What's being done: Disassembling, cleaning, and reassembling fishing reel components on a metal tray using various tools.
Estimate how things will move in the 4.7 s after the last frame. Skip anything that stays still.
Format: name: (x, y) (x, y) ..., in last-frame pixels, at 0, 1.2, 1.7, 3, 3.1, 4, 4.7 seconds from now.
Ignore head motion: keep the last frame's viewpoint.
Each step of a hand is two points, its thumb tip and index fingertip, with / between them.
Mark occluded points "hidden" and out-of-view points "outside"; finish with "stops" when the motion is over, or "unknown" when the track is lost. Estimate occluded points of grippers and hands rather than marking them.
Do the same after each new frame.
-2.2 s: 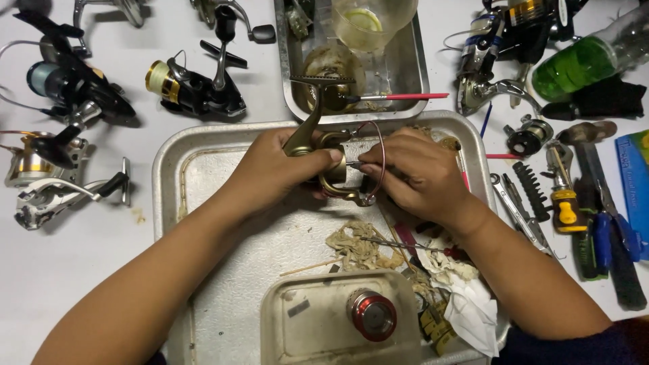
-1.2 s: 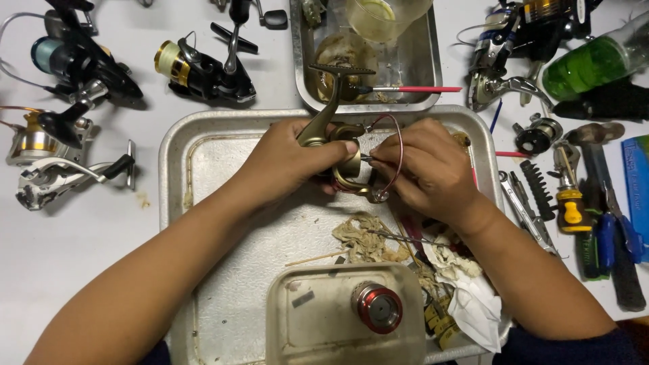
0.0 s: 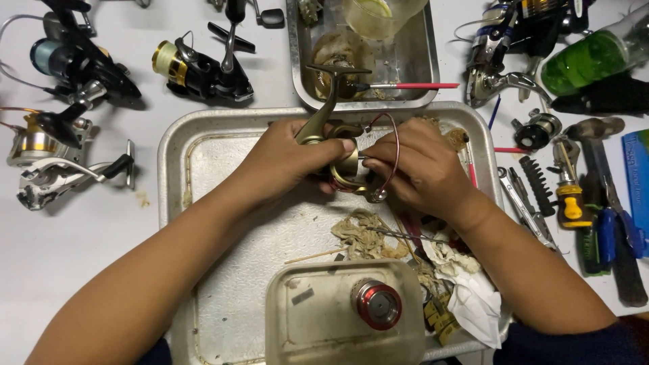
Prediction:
left hand: (356, 147)/(349, 150) (355, 149)/(351, 147) (355, 146)/(348, 145) (356, 147)/(349, 146) (356, 147)/(349, 146) (345, 163)/(337, 126) (365, 177)/(361, 120)
right hand: (366, 159)/(365, 155) (363, 160)/(361, 157) (367, 157)/(368, 153) (371, 159)/(370, 158) (370, 157)/(369, 155) (405, 130)/(397, 120) (414, 127)/(432, 93)

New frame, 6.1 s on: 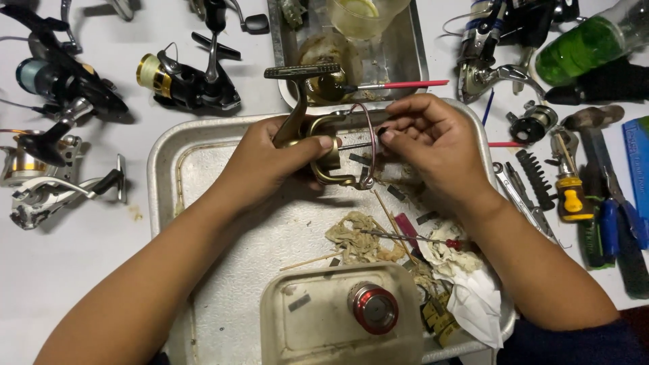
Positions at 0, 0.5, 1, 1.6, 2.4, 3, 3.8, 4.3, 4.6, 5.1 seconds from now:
bronze spinning reel with red bail wire: (318, 142) (322, 148) (327, 149) (336, 153) (333, 157) (332, 158) (332, 157) (331, 158) (329, 159) (330, 153)
small dark sandpaper piece: (382, 132) (371, 154) (363, 158) hidden hidden hidden hidden hidden hidden hidden
left hand: (336, 142)/(329, 142) (336, 148)/(328, 153) (342, 159)/(339, 135) (336, 178)/(339, 125) (342, 185)/(346, 131) (340, 184)/(344, 128) (337, 185)/(344, 128) (339, 186)/(346, 126) (341, 186)/(344, 126) (341, 181)/(341, 128)
right hand: (386, 139)/(392, 108) (374, 154)/(365, 147) (365, 161)/(360, 152) (361, 157)/(355, 158) (360, 172)/(366, 185) (358, 176)/(364, 181) (356, 166)/(357, 168) (355, 177)/(354, 173) (358, 168)/(353, 172) (351, 166)/(359, 168)

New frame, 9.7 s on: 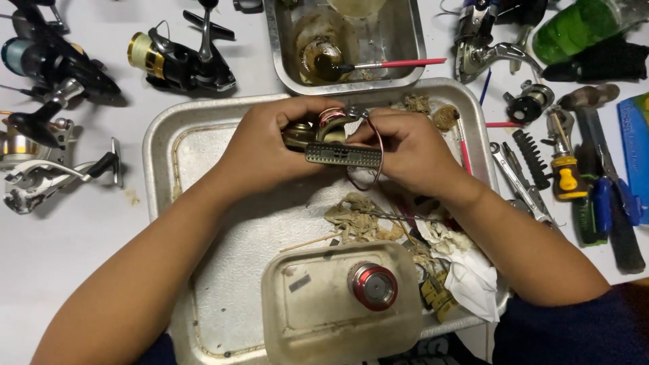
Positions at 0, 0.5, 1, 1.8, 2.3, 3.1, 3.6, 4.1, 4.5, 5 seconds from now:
right hand: (347, 156)/(347, 146) (348, 150)/(347, 141) (346, 159)/(351, 145) (348, 151)/(347, 140) (359, 148)/(351, 140) (354, 145)/(355, 147) (354, 141)/(354, 144) (354, 143)/(352, 147) (354, 145)/(357, 142) (356, 147)/(367, 147)

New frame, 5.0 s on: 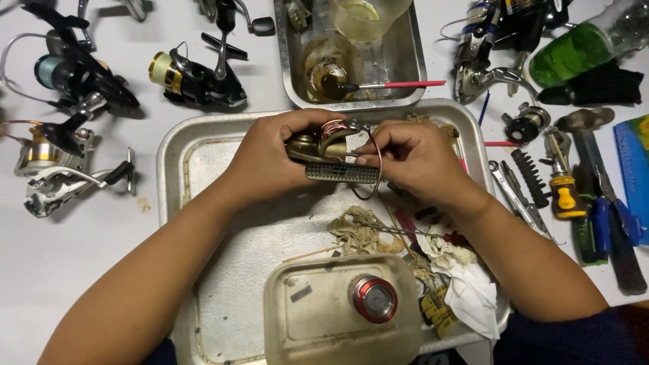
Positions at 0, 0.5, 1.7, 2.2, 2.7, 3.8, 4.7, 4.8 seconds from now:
right hand: (358, 162)/(368, 162) (359, 158)/(361, 166) (364, 155)/(358, 156) (364, 153)/(360, 154) (363, 151)/(379, 171) (369, 139)/(365, 153) (364, 147)/(354, 149) (370, 138)/(361, 140)

